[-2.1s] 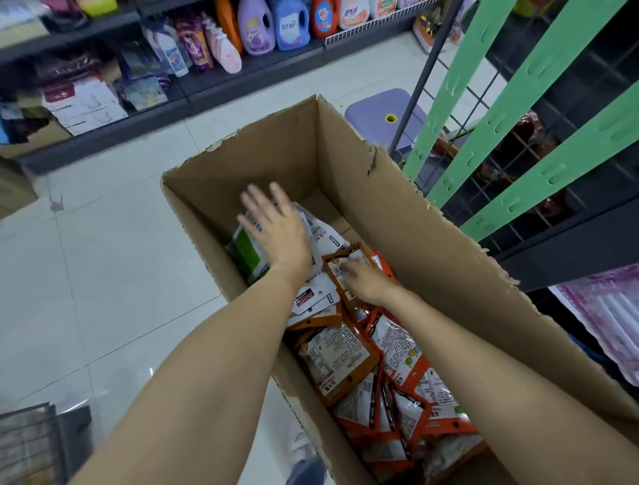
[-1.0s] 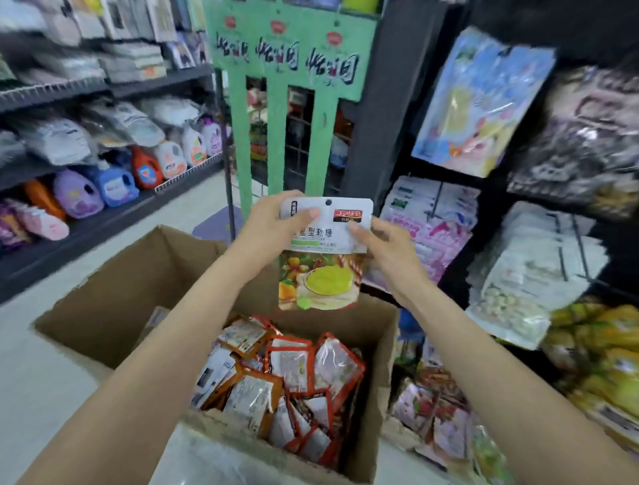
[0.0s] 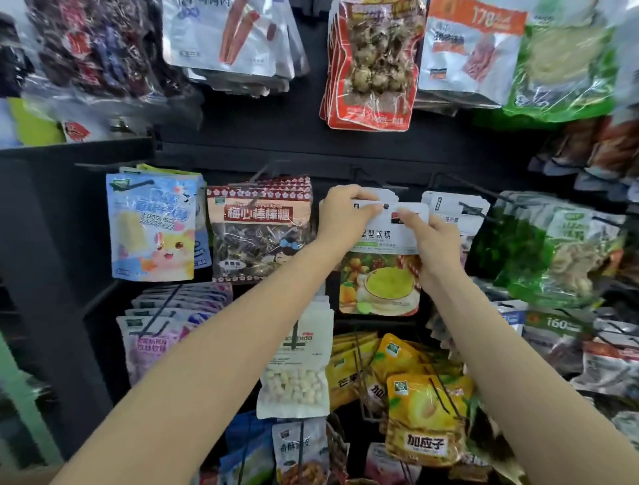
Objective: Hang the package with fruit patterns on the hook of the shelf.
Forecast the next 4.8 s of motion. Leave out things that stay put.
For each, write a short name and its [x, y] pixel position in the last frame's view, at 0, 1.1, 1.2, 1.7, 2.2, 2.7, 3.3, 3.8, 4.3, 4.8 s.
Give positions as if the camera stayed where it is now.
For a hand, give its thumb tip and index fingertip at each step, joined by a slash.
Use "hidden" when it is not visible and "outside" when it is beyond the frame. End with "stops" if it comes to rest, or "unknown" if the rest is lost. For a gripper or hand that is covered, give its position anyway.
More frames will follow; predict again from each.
white fruit-pattern candy pouch: [381, 260] [361, 230] [361, 231] [361, 213] stops
white fruit-pattern candy pouch: hidden hidden hidden hidden hidden outside outside [102, 324] [345, 260] [377, 256]
left hand: [379, 202]/[380, 203] [350, 201]/[351, 183] [348, 204]/[348, 184] [133, 343]/[144, 337] outside outside outside [34, 279]/[29, 281] [333, 212]/[326, 209] [372, 206]/[369, 204]
right hand: [395, 209]/[394, 219] [380, 214]/[387, 194] [376, 224]/[383, 209] [160, 340]/[153, 341] outside outside outside [48, 286]/[58, 284] [351, 211]/[353, 210] [391, 205]/[391, 209]

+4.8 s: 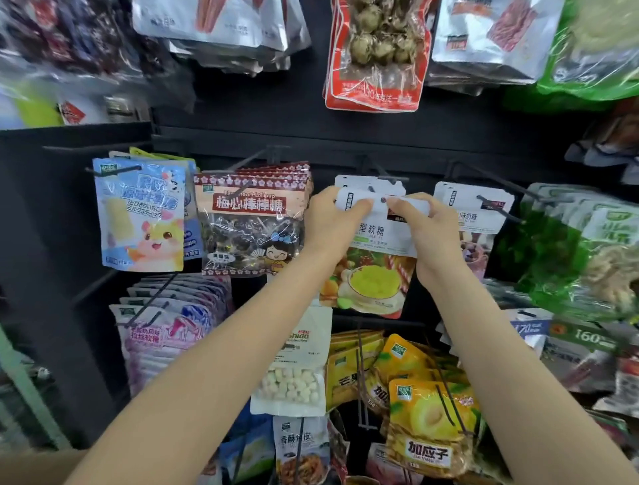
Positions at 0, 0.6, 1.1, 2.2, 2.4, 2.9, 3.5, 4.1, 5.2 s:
white fruit-pattern candy pouch: [377, 254] [364, 227] [362, 215] [362, 215] [362, 215] [362, 215] [362, 215] [362, 215] hidden
white fruit-pattern candy pouch: hidden hidden hidden outside outside outside outside [357, 279] [367, 232]
left hand: [367, 199]/[365, 196] [354, 189]/[351, 177] [340, 208]/[338, 190] outside outside outside [5, 313]/outside [371, 219]/[366, 219] [353, 198]/[357, 184]
right hand: [389, 198]/[389, 203] [380, 197]/[384, 182] [370, 229]/[376, 209] outside outside outside [34, 312]/[26, 322] [370, 218]/[373, 221] [382, 192]/[383, 186]

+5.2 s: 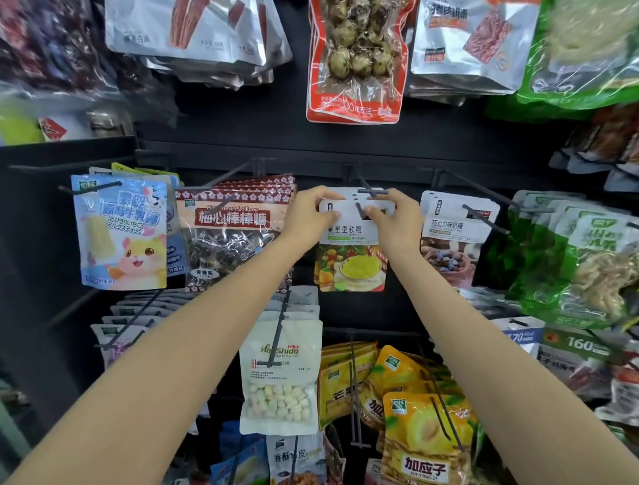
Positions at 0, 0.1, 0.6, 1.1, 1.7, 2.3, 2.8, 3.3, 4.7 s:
white fruit-pattern candy pouch: hidden hidden hidden hidden outside outside outside [105, 368] [362, 269]
left hand: [338, 211]/[342, 196] [335, 208]/[338, 195] [309, 223]/[314, 200] [9, 384]/[26, 369] outside outside outside [112, 299]/[108, 301] [357, 211]/[360, 211]
right hand: [366, 204]/[367, 198] [365, 205]/[370, 192] [348, 239]/[347, 225] [36, 377]/[27, 378] outside outside outside [114, 297]/[110, 303] [367, 209]/[365, 216]

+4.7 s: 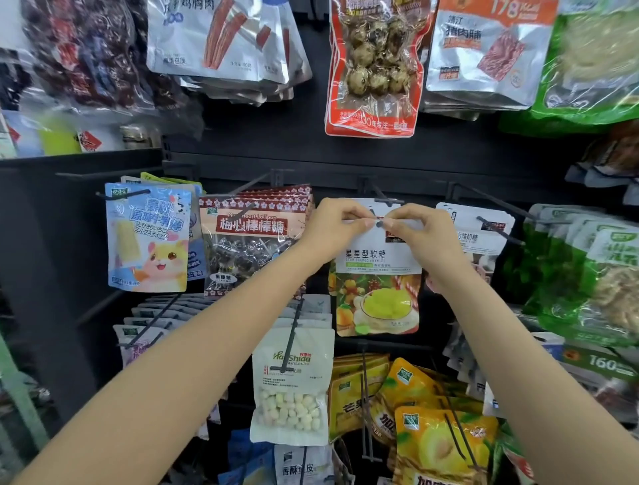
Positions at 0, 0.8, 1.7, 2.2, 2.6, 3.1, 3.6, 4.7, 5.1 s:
white fruit-pattern candy pouch: [376, 276] [362, 248] hidden hidden hidden hidden hidden [375, 245] [375, 245]
white and pink chocolate candy pouch: hidden hidden hidden outside outside outside outside [522, 290] [531, 291]
left hand: [373, 220]/[376, 220] [343, 219]/[343, 204] outside outside outside outside outside [502, 239]/[491, 244] [506, 239]/[503, 250]
right hand: [382, 217]/[381, 224] [371, 233]/[372, 219] outside outside outside outside outside [542, 244]/[534, 254] [540, 248]/[537, 257]

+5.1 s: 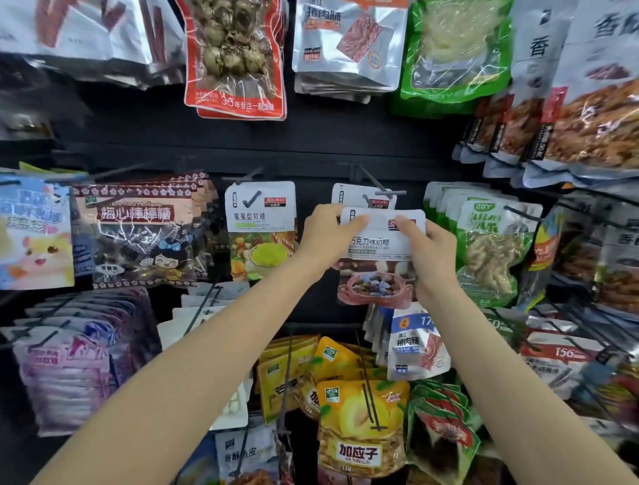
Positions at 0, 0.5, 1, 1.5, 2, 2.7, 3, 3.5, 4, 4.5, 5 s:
white and pink chocolate candy pouch: [378, 259] [376, 264] [360, 243] [356, 227] [364, 228] stops
white fruit-pattern candy pouch: hidden hidden hidden hidden hidden outside outside outside outside outside [78, 273]
left hand: [365, 213]/[365, 224] [359, 212]/[358, 227] [352, 197]/[344, 204] [338, 203]/[330, 198] [212, 256]/[219, 261] outside outside outside outside outside [116, 208]/[120, 208]
right hand: [396, 220]/[391, 228] [393, 220]/[388, 229] [384, 207]/[389, 202] [374, 218]/[381, 188] [236, 266]/[227, 267] outside outside outside outside outside [121, 206]/[125, 210]

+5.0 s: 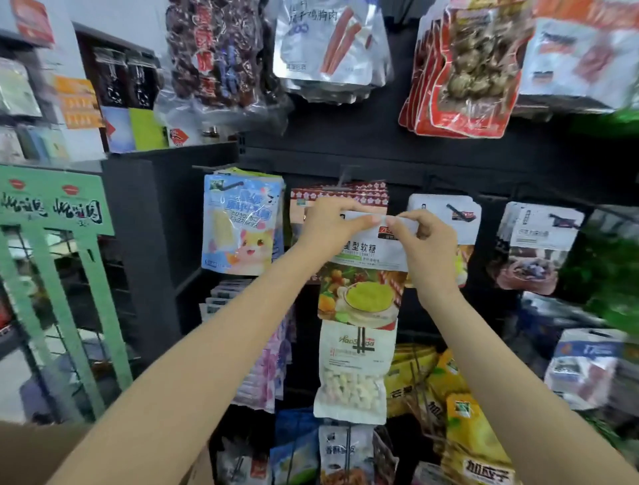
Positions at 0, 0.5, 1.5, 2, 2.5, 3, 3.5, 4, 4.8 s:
white fruit-pattern candy pouch: [365, 270] [468, 261] [470, 263] [448, 243] [460, 243] hidden hidden hidden hidden
left hand: [382, 215]/[378, 215] [478, 207]/[474, 208] [461, 214]/[463, 213] [435, 204]/[440, 194] [379, 239]/[380, 240] [28, 428]/[10, 451] outside outside outside
right hand: [388, 214]/[387, 218] [486, 209]/[487, 214] [481, 214]/[481, 218] [465, 220]/[462, 200] [401, 251]/[393, 244] [70, 425]/[62, 427] outside outside [10, 394]/[8, 405]

